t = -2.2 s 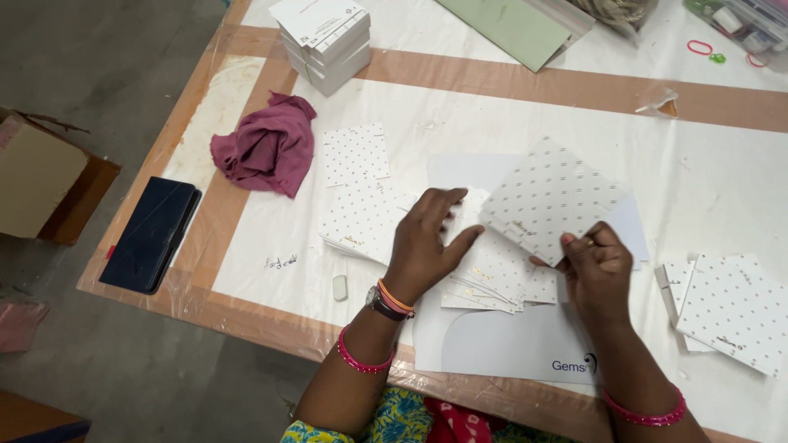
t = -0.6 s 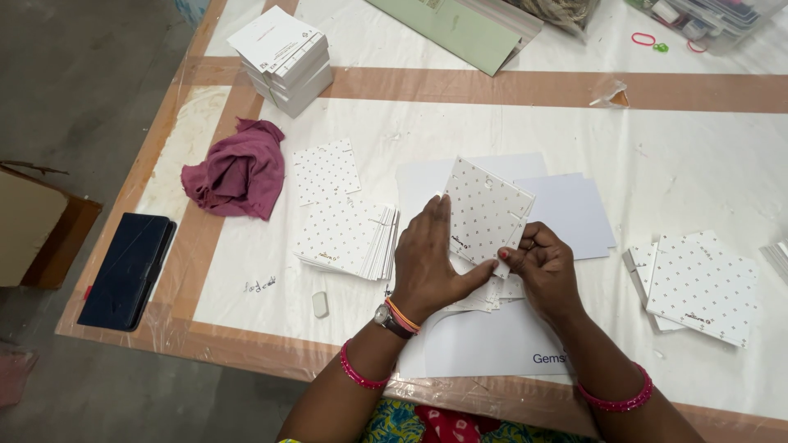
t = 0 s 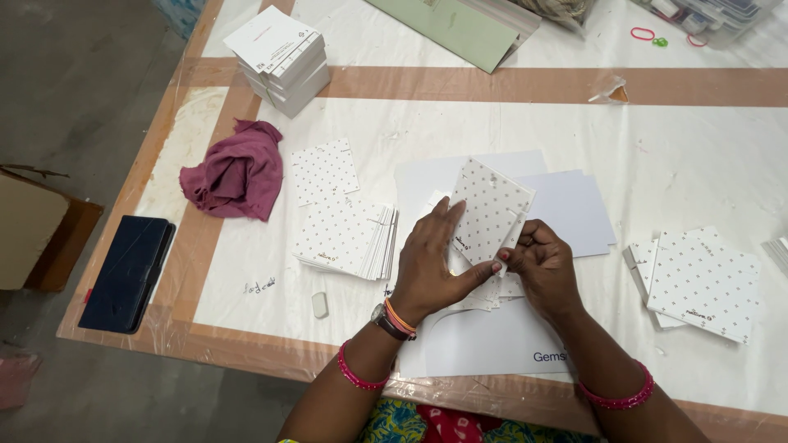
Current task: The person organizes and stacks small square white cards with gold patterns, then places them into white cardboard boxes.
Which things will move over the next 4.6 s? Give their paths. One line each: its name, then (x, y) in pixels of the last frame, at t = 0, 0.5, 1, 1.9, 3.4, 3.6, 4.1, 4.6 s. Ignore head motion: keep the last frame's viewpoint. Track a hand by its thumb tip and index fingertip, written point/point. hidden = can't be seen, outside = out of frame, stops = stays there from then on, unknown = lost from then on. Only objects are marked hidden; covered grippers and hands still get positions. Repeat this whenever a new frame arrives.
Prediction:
small bunch of gold-patterned white cards: (491, 212) (494, 213) (486, 209) (550, 183) (582, 164) (594, 166) (500, 210) (499, 218)
left hand: (497, 269)/(454, 202) (473, 251)/(455, 201) (442, 223)/(418, 185) (437, 254)/(422, 222) (429, 232)/(437, 226) (424, 248)/(425, 230) (510, 276)/(455, 190) (504, 286)/(453, 193)
right hand: (505, 249)/(505, 236) (510, 247)/(548, 194) (517, 240)/(513, 224) (572, 220)/(617, 174) (599, 202)/(612, 193) (619, 198)/(625, 191) (512, 238)/(509, 216) (512, 261)/(507, 223)

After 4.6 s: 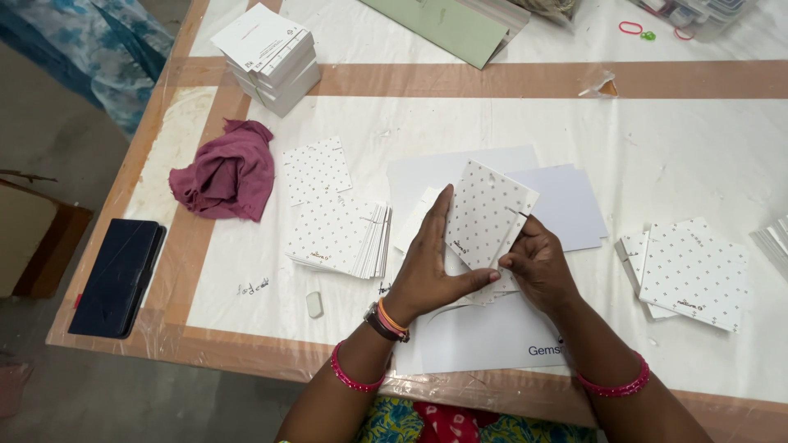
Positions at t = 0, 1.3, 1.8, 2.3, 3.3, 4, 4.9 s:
small bunch of gold-patterned white cards: (490, 214) (535, 177) (490, 211) (501, 213) (593, 156) (491, 243) hidden
stack of gold-patterned white cards: (474, 277) (474, 277) (474, 277) (474, 277) (474, 277) (474, 277) (462, 252)
left hand: (496, 281)/(444, 189) (448, 242)/(416, 187) (498, 277)/(445, 191) (467, 263)/(447, 189) (447, 243)/(439, 230) (455, 244)/(455, 228) (451, 262)/(411, 224)
right hand: (504, 256)/(498, 218) (560, 211)/(567, 201) (508, 256)/(495, 237) (520, 242)/(507, 224) (595, 202)/(591, 188) (535, 232)/(532, 237) (479, 271)/(522, 231)

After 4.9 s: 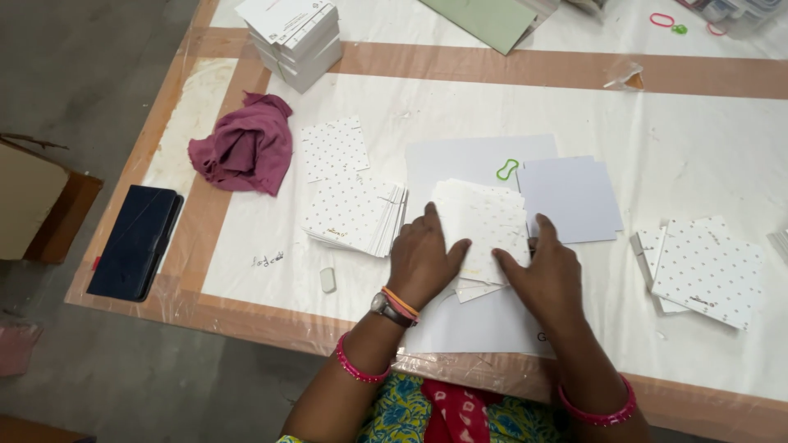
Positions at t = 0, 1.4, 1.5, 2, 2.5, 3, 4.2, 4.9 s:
stack of gold-patterned white cards: (483, 234) (489, 227) (489, 226) (484, 231) (471, 242) (479, 244) (347, 217) (360, 208)
left hand: (465, 245)/(426, 205) (468, 254)/(443, 192) (468, 251)/(437, 189) (468, 251)/(432, 193) (469, 255)/(430, 202) (456, 270)/(439, 220) (332, 212)/(333, 202) (352, 219)/(323, 197)
right hand: (493, 256)/(539, 218) (499, 255)/(545, 203) (492, 259)/(535, 203) (525, 241)/(526, 209) (504, 242)/(507, 226) (494, 272)/(515, 236) (418, 249)/(421, 231) (386, 229)/(412, 209)

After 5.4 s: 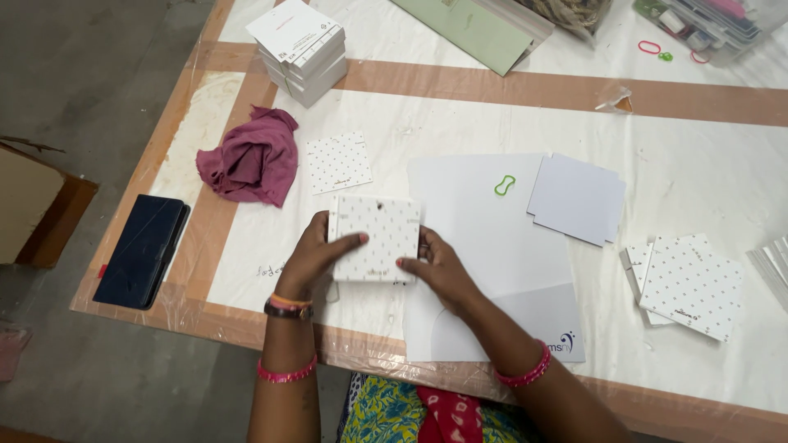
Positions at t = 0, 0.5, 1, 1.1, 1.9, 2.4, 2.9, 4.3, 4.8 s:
stack of gold-patterned white cards: (376, 237) (448, 240) (447, 246) (450, 243) (364, 232) (371, 229) (420, 252) (466, 242) (467, 264)
fanned stack of gold-patterned white cards: (376, 240) (443, 221) hidden hidden hidden hidden hidden hidden hidden
left hand: (364, 236)/(348, 217) (436, 275)/(400, 196) (431, 287)/(399, 212) (434, 286)/(403, 212) (355, 223)/(358, 220) (357, 224)/(347, 219) (403, 291)/(364, 210) (451, 262)/(428, 201) (442, 285)/(429, 226)
right hand: (399, 260)/(407, 231) (455, 276)/(490, 207) (465, 288)/(486, 217) (453, 284)/(491, 214) (387, 241)/(397, 219) (391, 242)/(394, 228) (419, 296)/(452, 214) (473, 270)/(486, 228) (474, 297)/(487, 257)

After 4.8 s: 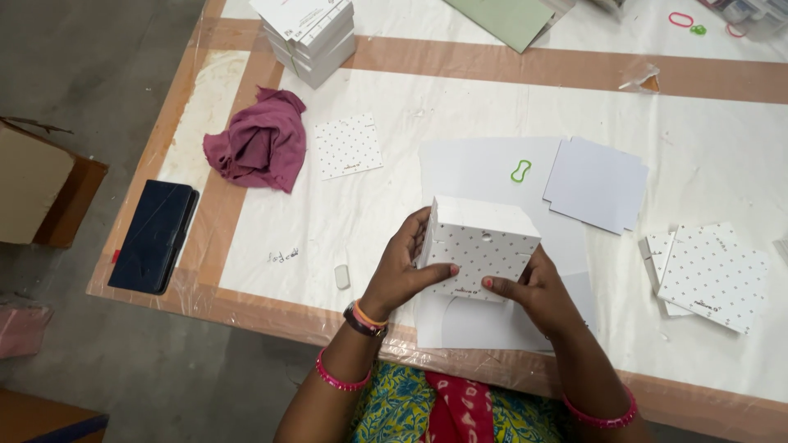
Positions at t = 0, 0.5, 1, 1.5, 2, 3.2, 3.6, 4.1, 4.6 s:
stack of gold-patterned white cards: (480, 249) (487, 228) (480, 223) (496, 232) (489, 255) (490, 255) (536, 269) (547, 301) (512, 276)
left hand: (455, 271)/(441, 209) (463, 264)/(446, 193) (470, 262)/(432, 180) (487, 255)/(447, 198) (472, 276)/(448, 222) (466, 277)/(453, 224) (554, 353)/(549, 309) (563, 373)/(529, 293) (520, 329)/(480, 231)
right hand: (486, 283)/(500, 241) (486, 271)/(519, 206) (504, 248)/(525, 201) (531, 228)/(516, 216) (512, 255)/(520, 225) (513, 261)/(522, 236) (597, 308)/(548, 233) (556, 266)/(508, 244) (559, 298)/(523, 255)

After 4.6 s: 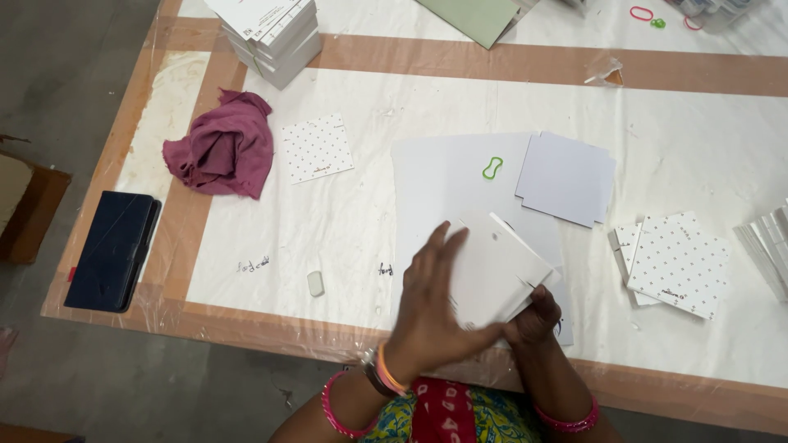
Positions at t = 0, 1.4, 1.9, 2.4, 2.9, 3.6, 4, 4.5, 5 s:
stack of gold-patterned white cards: (492, 271) (477, 246) (403, 207) (429, 215) (395, 213) (395, 217) stops
bunch of white cards with printed backs: hidden hidden (480, 221) (487, 217) (484, 225) (521, 229) (516, 228) (502, 234) (497, 240)
left hand: (500, 324)/(458, 228) (468, 285)/(425, 214) (404, 236)/(404, 210) (438, 246)/(412, 207) (388, 228)/(387, 208) (395, 236)/(380, 216) (375, 231)/(344, 211) (486, 291)/(437, 228) (420, 243)/(352, 190)
right hand: (539, 290)/(503, 249) (484, 247)/(495, 216) (461, 210)/(496, 181) (467, 220)/(496, 186) (483, 232)/(497, 199) (547, 243)/(541, 201) (542, 247)/(538, 201) (514, 253)/(525, 200) (513, 257)/(521, 212)

